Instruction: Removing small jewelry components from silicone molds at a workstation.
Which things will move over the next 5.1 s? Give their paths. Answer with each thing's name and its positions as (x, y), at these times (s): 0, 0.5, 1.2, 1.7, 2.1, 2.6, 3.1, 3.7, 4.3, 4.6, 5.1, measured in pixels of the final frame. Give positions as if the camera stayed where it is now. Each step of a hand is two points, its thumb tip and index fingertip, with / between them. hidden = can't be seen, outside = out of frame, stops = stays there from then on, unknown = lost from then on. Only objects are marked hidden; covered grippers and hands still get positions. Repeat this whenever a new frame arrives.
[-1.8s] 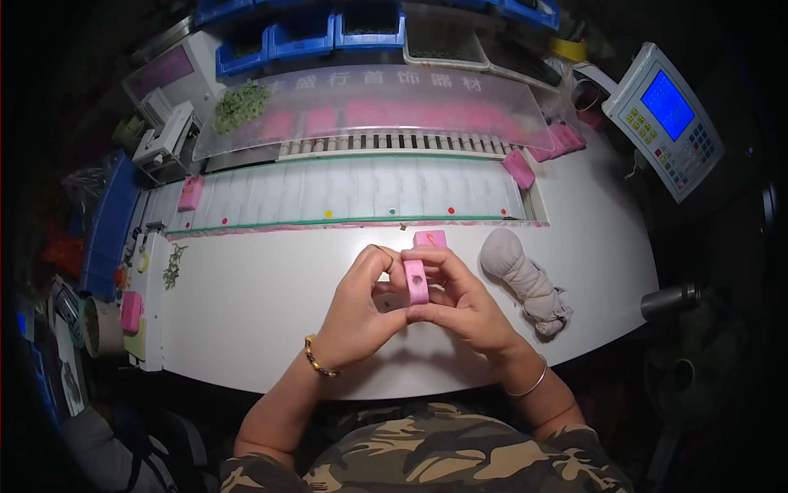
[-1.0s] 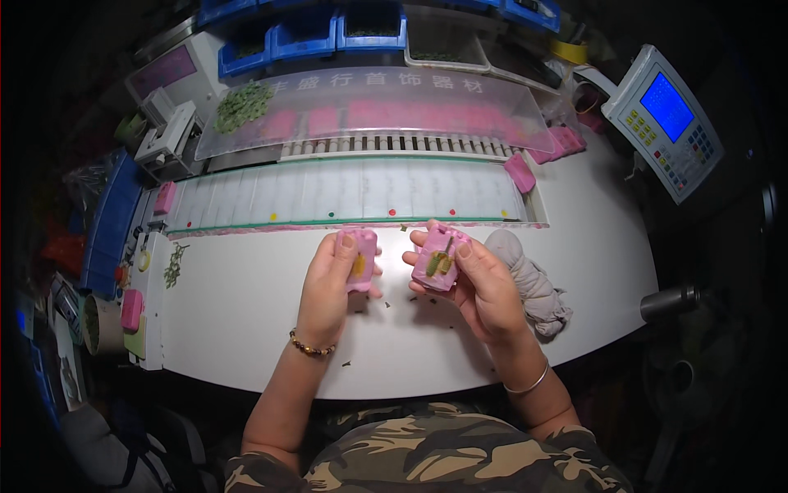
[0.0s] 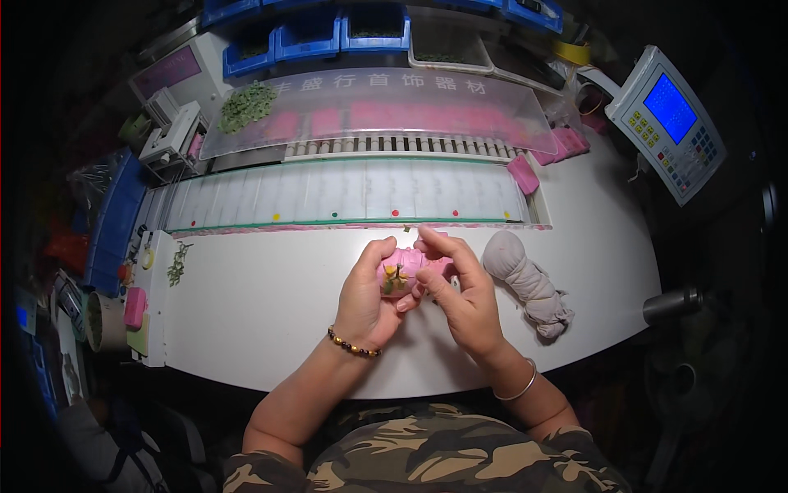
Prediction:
pink silicone mold half: hidden hidden (374, 276) (385, 294) (338, 221) (296, 151) (270, 105) (303, 202) (370, 268) (298, 258) (384, 287)
pink silicone mold half: (400, 272) (392, 278) (381, 267) (417, 305) (417, 305) (417, 305) (417, 305) (417, 305) (417, 305) (417, 305) (387, 300)
small green wax jewelry piece: (394, 279) (397, 288) (437, 259) (397, 267) (409, 274) (398, 280) hidden hidden hidden hidden hidden
grey cloth powder pouch: (524, 282) (524, 282) (524, 282) (524, 282) (524, 282) (524, 282) (524, 282) (510, 273) (420, 299) (403, 318) (514, 265)
left hand: (386, 239)/(404, 250) (384, 250)/(399, 256) (360, 224)/(384, 250) (413, 268)/(409, 261) (409, 274)/(407, 272) (401, 275)/(399, 277) (267, 85)/(262, 93) (290, 160)/(310, 178) (350, 231)/(379, 270) (273, 221)/(310, 246) (391, 302)/(368, 289)
right hand: (418, 276)/(418, 240) (411, 287)/(406, 256) (453, 238)/(454, 226) (431, 264)/(433, 252) (433, 274)/(436, 269) (436, 237)/(432, 245) (427, 301)/(424, 293) (519, 298)/(512, 252) (449, 316)/(402, 294) (416, 335)/(377, 314) (530, 287)/(509, 245)

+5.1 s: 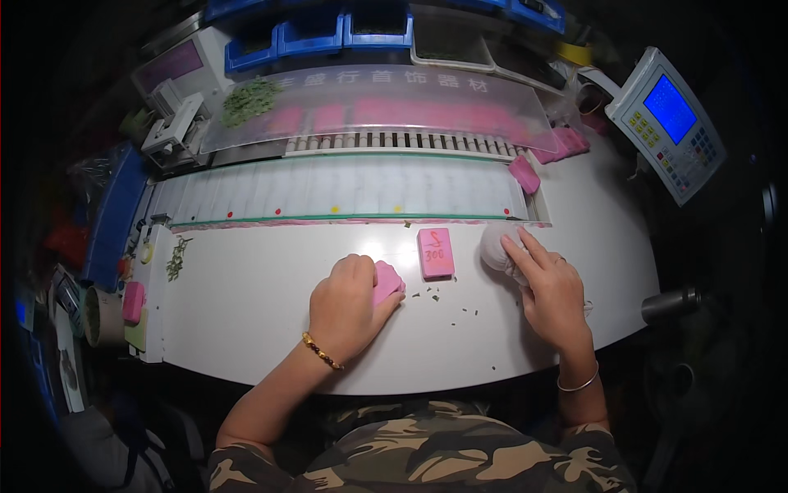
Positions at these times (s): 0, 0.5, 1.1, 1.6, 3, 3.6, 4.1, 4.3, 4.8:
pink silicone mold half: (385, 282) (413, 283) (424, 271) (406, 282) (435, 254) (435, 267) (462, 255) (454, 246) (403, 251)
pink silicone mold half: (389, 293) (413, 291) (422, 280) (406, 288) (440, 263) (434, 275) (465, 266) (456, 257) (406, 258)
grey cloth powder pouch: (515, 261) (536, 274) stops
left hand: (392, 297)/(369, 284) (410, 304)/(385, 280) (410, 286)/(388, 267) (399, 297)/(392, 278) (415, 291)/(399, 266) (412, 297)/(421, 249) (371, 268)/(367, 254) (351, 252)/(342, 246) (395, 270)/(385, 253)
right hand: (530, 284)/(510, 242) (419, 308)/(425, 268) (426, 292)/(427, 263) (418, 300)/(416, 277) (442, 272)/(440, 246) (450, 282)/(437, 259) (459, 281)/(460, 244) (446, 270)/(453, 246) (432, 277)/(427, 254)

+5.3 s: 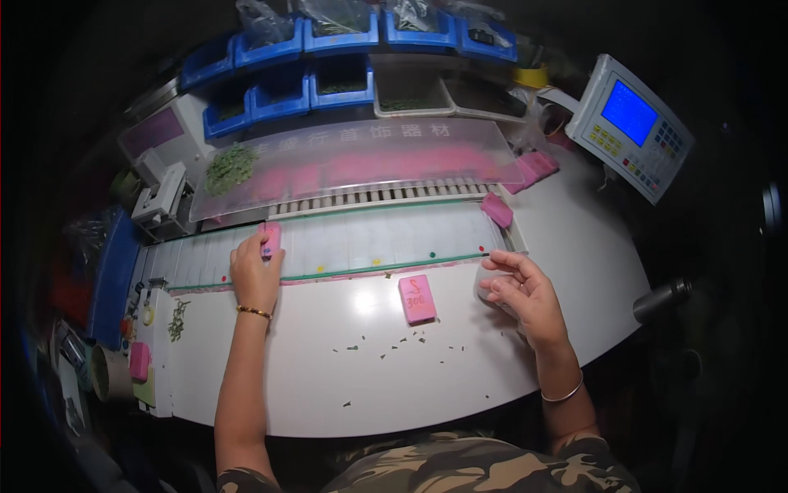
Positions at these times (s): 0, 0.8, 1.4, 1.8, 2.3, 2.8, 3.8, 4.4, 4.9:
pink silicone mold half: (270, 239) (226, 238) (226, 238) (226, 238) (226, 238) (226, 238) hidden hidden hidden
pink silicone mold half: (272, 243) (228, 241) (228, 241) (228, 241) (228, 241) (228, 241) hidden hidden hidden
pink mold marked S 300: (417, 299) (417, 299) (417, 299) (417, 299) (417, 299) (417, 299) (417, 299) (422, 302) (435, 344)
pink mold with faint yellow mark: (496, 210) (496, 210) (496, 210) (493, 209) (525, 172) (512, 182) (537, 288) stops
plain pink silicone mold: hidden hidden hidden hidden hidden (498, 192) (516, 289) (520, 284) (520, 284)
pale pink mold marked 8: hidden hidden hidden hidden hidden (524, 172) (559, 280) stops
pink mold marked 7 100: hidden hidden hidden hidden hidden (534, 166) (575, 277) stops
pink mold marked 6: hidden hidden hidden hidden hidden (542, 160) (589, 274) stops
left hand: (279, 254)/(264, 239) (357, 329)/(346, 338) (375, 297)/(364, 303) (451, 290)/(453, 253) (506, 217)/(507, 189) (506, 196)/(500, 178) (505, 269)/(502, 253) (423, 327)/(418, 270) (432, 375)/(434, 315)
right hand: (494, 283)/(493, 255) (627, 178)/(633, 165) (535, 243)/(535, 228) (487, 222)/(494, 197) (514, 178)/(527, 168) (536, 160)/(548, 156) (580, 271)/(591, 266) (504, 295)/(515, 260) (434, 363)/(432, 325)

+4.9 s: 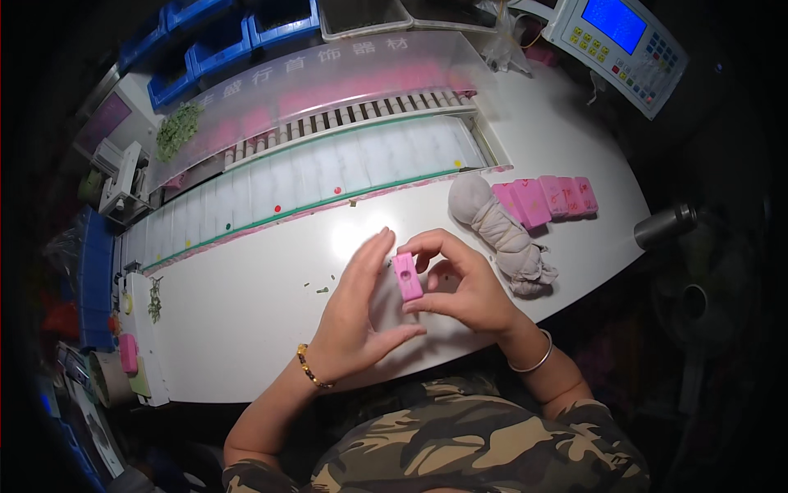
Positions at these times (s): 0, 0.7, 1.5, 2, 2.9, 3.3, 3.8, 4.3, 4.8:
grey cloth powder pouch: (497, 230) (497, 230) (497, 230) (490, 233) (569, 217) (455, 224) (453, 190) (482, 201) (491, 216)
pink mold marked S 300: (408, 277) (402, 253) (422, 276) (427, 246) (316, 255) (276, 258) (235, 262) stops
pink mold with faint yellow mark: (531, 203) (531, 203) (531, 203) (531, 203) (480, 213) (317, 248) (274, 252) (282, 241) (273, 243)
plain pink silicone mold: (507, 203) (507, 203) (507, 203) (507, 203) (452, 217) (293, 253) (280, 254) (267, 255) (254, 256)
pale pink mold marked 8: (554, 197) (554, 197) (554, 197) (554, 197) (511, 204) (357, 230) (311, 234) stops
pink mold marked 7 100: (571, 196) (571, 196) (571, 196) (571, 196) (537, 202) (392, 224) (345, 227) stops
pink mold marked 6: (586, 195) (586, 195) (586, 195) (586, 195) (551, 201) (421, 219) (388, 214) stops
left hand: (411, 314)/(403, 242) (401, 300)/(376, 248) (429, 280)/(427, 264) (425, 245)/(414, 222) (431, 237)/(432, 195) (273, 275)/(275, 237) (289, 291)/(264, 225) (293, 271)/(277, 210) (328, 272)/(302, 216)
right hand: (410, 300)/(404, 255) (444, 239)/(435, 203) (466, 244)/(470, 216) (499, 256)/(501, 207) (560, 221)/(562, 194) (451, 242)/(448, 203) (452, 211)/(454, 171) (482, 213)/(495, 165) (390, 243)/(370, 187)

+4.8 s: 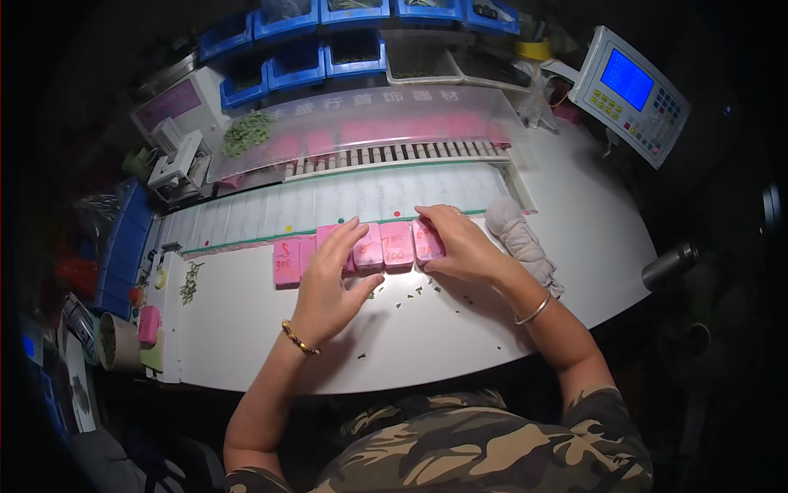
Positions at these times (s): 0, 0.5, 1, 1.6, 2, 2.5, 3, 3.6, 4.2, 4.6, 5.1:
grey cloth powder pouch: (522, 243) (522, 243) (522, 243) (522, 243) (522, 243) (522, 243) (522, 243) (515, 212) (474, 299) (543, 238) (536, 220)
pink mold marked 6: (427, 240) (424, 294) (424, 311) (429, 318) (428, 312) (426, 315) (430, 312) (426, 307) (431, 289) (439, 316) (441, 322)
small pink silicone core insert: hidden hidden hidden (430, 308) (430, 305) (441, 301) (449, 249) (451, 242) (451, 242) (451, 242) (441, 247)
green wax ring with stem: hidden hidden hidden (428, 314) (427, 310) hidden hidden (453, 240) (453, 240) (453, 240) (448, 247)
left hand: (376, 280)/(363, 226) (420, 314)/(418, 283) (406, 319)/(414, 299) (412, 321)/(424, 300) (438, 349)/(434, 293) (436, 351)/(433, 290) (434, 354)/(431, 287) (431, 351)/(428, 278) (433, 342)/(436, 281) (442, 354)/(448, 337) (422, 281)/(422, 260)
right hand: (430, 265)/(418, 214) (446, 317)/(437, 283) (439, 328)/(430, 311) (450, 360)/(442, 347) (440, 329)/(450, 285) (431, 308)/(442, 274) (450, 260)/(448, 241) (512, 237)/(503, 196) (474, 329)/(439, 318) (488, 246)/(469, 230) (455, 252)/(455, 242)

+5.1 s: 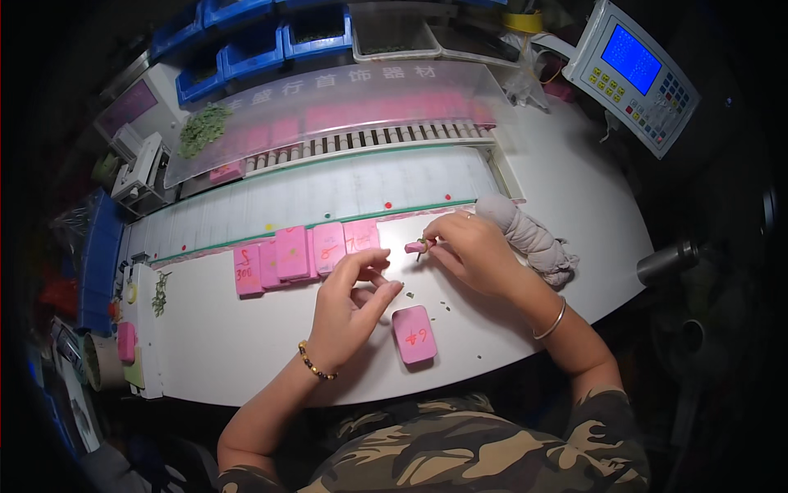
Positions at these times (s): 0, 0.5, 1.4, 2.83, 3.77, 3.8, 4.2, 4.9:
pink mold marked 6: (414, 335) (414, 335) (414, 335) (414, 335) (414, 301) stops
small pink silicone core insert: (416, 248) (402, 255) (415, 253) (510, 178) (437, 290) (430, 295) (419, 310) (424, 297)
green wax ring with stem: (424, 248) (408, 263) (289, 110) hidden hidden hidden hidden hidden
left hand: (394, 288)/(393, 264) (393, 271)/(392, 267) (281, 119)/(276, 123) (340, 314)/(344, 297) (400, 307)/(397, 292) (401, 308)/(401, 295) (388, 299)/(406, 293) (416, 334)/(414, 287)
right hand: (432, 251)/(432, 241) (413, 274)/(420, 269) (421, 277)/(428, 264) (512, 181)/(507, 179) (458, 285)/(445, 275) (451, 291)/(437, 280) (435, 314)/(424, 300) (438, 288)/(435, 294)

